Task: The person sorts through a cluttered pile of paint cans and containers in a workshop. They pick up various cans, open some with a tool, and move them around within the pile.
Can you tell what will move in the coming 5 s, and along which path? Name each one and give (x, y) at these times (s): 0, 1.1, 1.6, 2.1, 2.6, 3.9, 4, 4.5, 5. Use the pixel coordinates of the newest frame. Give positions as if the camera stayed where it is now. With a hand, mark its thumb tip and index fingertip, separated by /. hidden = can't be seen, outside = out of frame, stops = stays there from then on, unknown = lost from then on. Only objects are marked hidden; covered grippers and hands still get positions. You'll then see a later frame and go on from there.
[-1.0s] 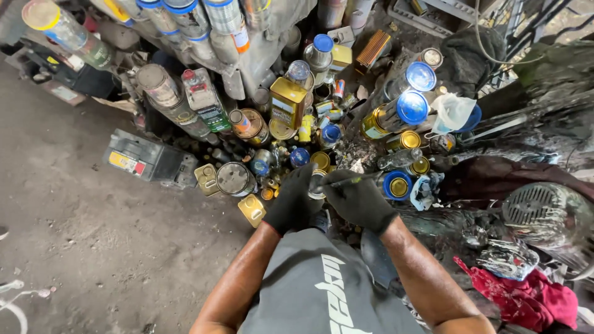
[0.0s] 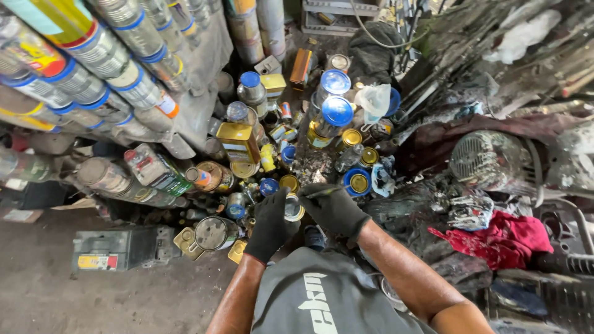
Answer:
small open paint can: (292, 208) (307, 212) (311, 209) (304, 207) (301, 208) (302, 212) (301, 211) (302, 212) (308, 209)
thin metal stirring tool: (318, 194) (329, 201) (332, 195) (323, 192) (322, 195) (327, 199) (321, 197) (323, 198) (334, 203)
left hand: (297, 220)/(287, 188) (311, 225)/(305, 192) (313, 219)/(306, 189) (308, 219)/(299, 186) (305, 222)/(295, 188) (304, 224)/(295, 192) (305, 225)/(295, 192) (305, 224)/(297, 193) (312, 220)/(305, 189)
right hand: (301, 201)/(300, 196) (319, 206)/(320, 201) (320, 204)/(320, 200) (311, 197)/(312, 192) (308, 204)/(310, 201) (308, 205)/(308, 200) (308, 206)/(310, 202) (311, 205)/(312, 199) (318, 208)/(318, 201)

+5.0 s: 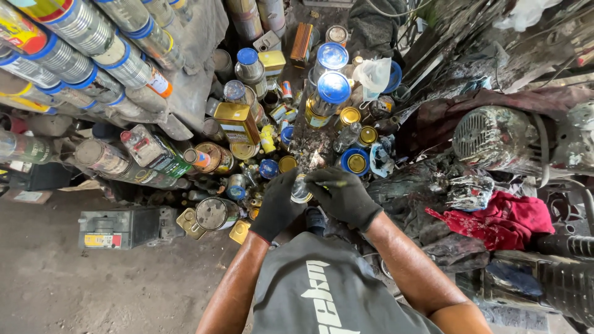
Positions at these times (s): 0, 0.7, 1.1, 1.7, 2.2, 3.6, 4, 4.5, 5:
small open paint can: (301, 189) (305, 188) (303, 187) (289, 190) (295, 178) (242, 204) (253, 206) (228, 216) (153, 312)
thin metal stirring tool: (326, 184) (333, 176) (325, 174) (310, 173) (315, 157) (232, 172) (244, 174) (221, 185) (135, 262)
white straining cloth: (373, 75) (373, 75) (373, 75) (373, 75) (373, 75) (373, 75) (377, 78) (349, 64) (220, 171)
left hand: (305, 201)/(298, 169) (311, 200)/(302, 167) (308, 199)/(298, 168) (294, 202)/(281, 169) (299, 187)/(287, 156) (257, 205)/(234, 191) (270, 212)/(247, 193) (241, 220)/(217, 203) (168, 314)/(138, 306)
right hand: (308, 189)/(309, 182) (315, 185)/(317, 180) (311, 182)/(312, 178) (294, 185)/(294, 180) (301, 164)/(299, 159) (384, 98)/(391, 92) (392, 99)/(394, 103) (375, 97)/(379, 84) (255, 164)/(256, 165)

